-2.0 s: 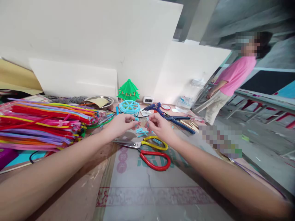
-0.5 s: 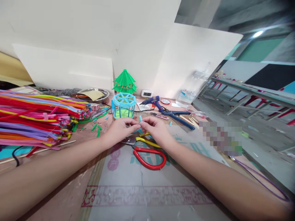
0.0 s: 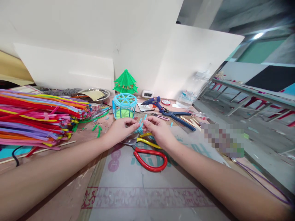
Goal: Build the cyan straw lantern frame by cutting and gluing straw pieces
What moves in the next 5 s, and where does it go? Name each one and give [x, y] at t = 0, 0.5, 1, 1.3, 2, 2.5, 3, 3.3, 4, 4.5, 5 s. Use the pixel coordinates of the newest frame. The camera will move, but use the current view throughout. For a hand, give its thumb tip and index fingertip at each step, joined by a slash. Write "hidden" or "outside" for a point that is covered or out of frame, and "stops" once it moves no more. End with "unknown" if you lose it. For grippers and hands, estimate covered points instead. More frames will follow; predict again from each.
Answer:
left hand: [140, 124]/[139, 128] [141, 125]/[140, 129] [141, 127]/[140, 130] [141, 130]/[139, 133] [142, 130]/[140, 135] [141, 129]/[139, 135] [142, 130]/[139, 135] [142, 131]/[140, 134] [142, 131]/[140, 134] [142, 128]/[142, 133] [142, 131]/[141, 134]
right hand: [143, 121]/[144, 123] [142, 122]/[143, 124] [140, 124]/[143, 125] [140, 123]/[142, 125] [139, 124]/[141, 126] [140, 124]/[143, 127] [140, 124]/[142, 127] stops

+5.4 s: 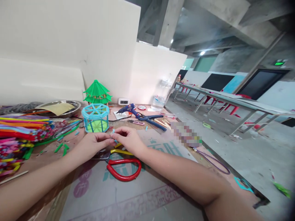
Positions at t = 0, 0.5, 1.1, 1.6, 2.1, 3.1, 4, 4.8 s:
red and yellow handled scissors: [117, 160] [117, 160] [117, 160] [117, 160] [113, 156] [118, 128] [116, 130] [115, 132]
short cyan straw pieces: [114, 135] [113, 135] [108, 132] [110, 132] [100, 121] [92, 117] [94, 119] [94, 121]
left hand: [115, 141]/[115, 141] [114, 140]/[114, 144] [111, 136]/[111, 139] [113, 138]/[113, 141] [101, 128]/[103, 132] [92, 125]/[98, 127] [93, 127]/[101, 128] [93, 130]/[101, 129]
right hand: [111, 135]/[112, 136] [110, 136]/[111, 136] [110, 143]/[113, 138] [110, 141]/[114, 137] [123, 162]/[105, 154] [115, 137]/[114, 128] [113, 140]/[111, 132] [113, 141]/[112, 130]

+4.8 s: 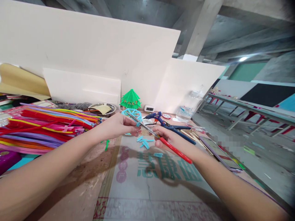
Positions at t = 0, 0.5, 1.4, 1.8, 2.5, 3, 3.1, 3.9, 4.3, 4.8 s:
red and yellow handled scissors: [157, 136] [157, 136] [162, 129] [162, 143] [178, 145] [181, 145] stops
cyan straw lantern frame: [131, 121] [131, 121] [131, 121] [131, 121] [131, 121] [131, 121] [131, 121] [134, 124] stops
short cyan straw pieces: [138, 124] [138, 124] [136, 128] [137, 141] [138, 142] hidden hidden hidden hidden hidden
left hand: [139, 131]/[142, 132] [139, 131]/[142, 132] [134, 134]/[132, 138] [135, 145]/[135, 145] [136, 143]/[135, 142] [143, 149]/[147, 144] [145, 148]/[149, 145] [135, 129]/[130, 116] [133, 129]/[129, 120] [133, 129]/[129, 121]
right hand: [154, 143]/[149, 134] [155, 143]/[149, 136] [154, 135]/[155, 128] [158, 151]/[155, 140] [180, 148]/[173, 141] [158, 145]/[149, 133] [159, 143]/[151, 136] [169, 136]/[166, 132] [168, 127]/[168, 128] [159, 121]/[163, 117]

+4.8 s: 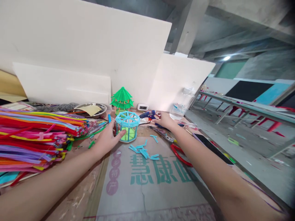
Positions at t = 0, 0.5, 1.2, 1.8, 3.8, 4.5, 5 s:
dark blue hot glue gun: [150, 115] [153, 110] [165, 105] [164, 104] [164, 106] [163, 106] [163, 108]
left hand: [125, 131]/[121, 122] [118, 117]/[120, 111] [127, 119]/[126, 135] [105, 133]/[104, 137] unknown
right hand: [153, 120]/[157, 116] [154, 116]/[154, 115] [159, 111]/[159, 117] [158, 110]/[157, 109] [156, 113]/[156, 112] [157, 113]/[157, 112] [159, 113]/[155, 118]

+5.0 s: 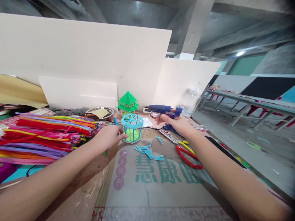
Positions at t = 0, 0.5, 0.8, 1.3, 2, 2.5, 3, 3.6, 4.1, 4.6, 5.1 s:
dark blue hot glue gun: [165, 110] [157, 119] [162, 127] [161, 128] stops
left hand: [127, 135]/[122, 136] [128, 135]/[124, 139] [131, 137]/[127, 141] stops
right hand: [161, 116]/[158, 120] [153, 125]/[152, 129] [156, 133]/[160, 139] [156, 133]/[158, 135] [155, 133]/[155, 133] [155, 133]/[155, 133] [156, 134]/[155, 133] [154, 133]/[154, 134] [154, 134]/[157, 137] stops

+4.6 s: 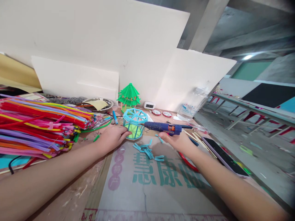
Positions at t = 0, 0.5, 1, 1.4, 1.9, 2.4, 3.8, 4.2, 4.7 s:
right hand: [157, 132]/[158, 133] [157, 133]/[159, 134] [156, 134]/[156, 130] [157, 133]/[156, 130] [157, 132]/[156, 129] [157, 132]/[156, 129] [157, 133]/[157, 130] [156, 134]/[157, 130] [158, 132]/[165, 140]

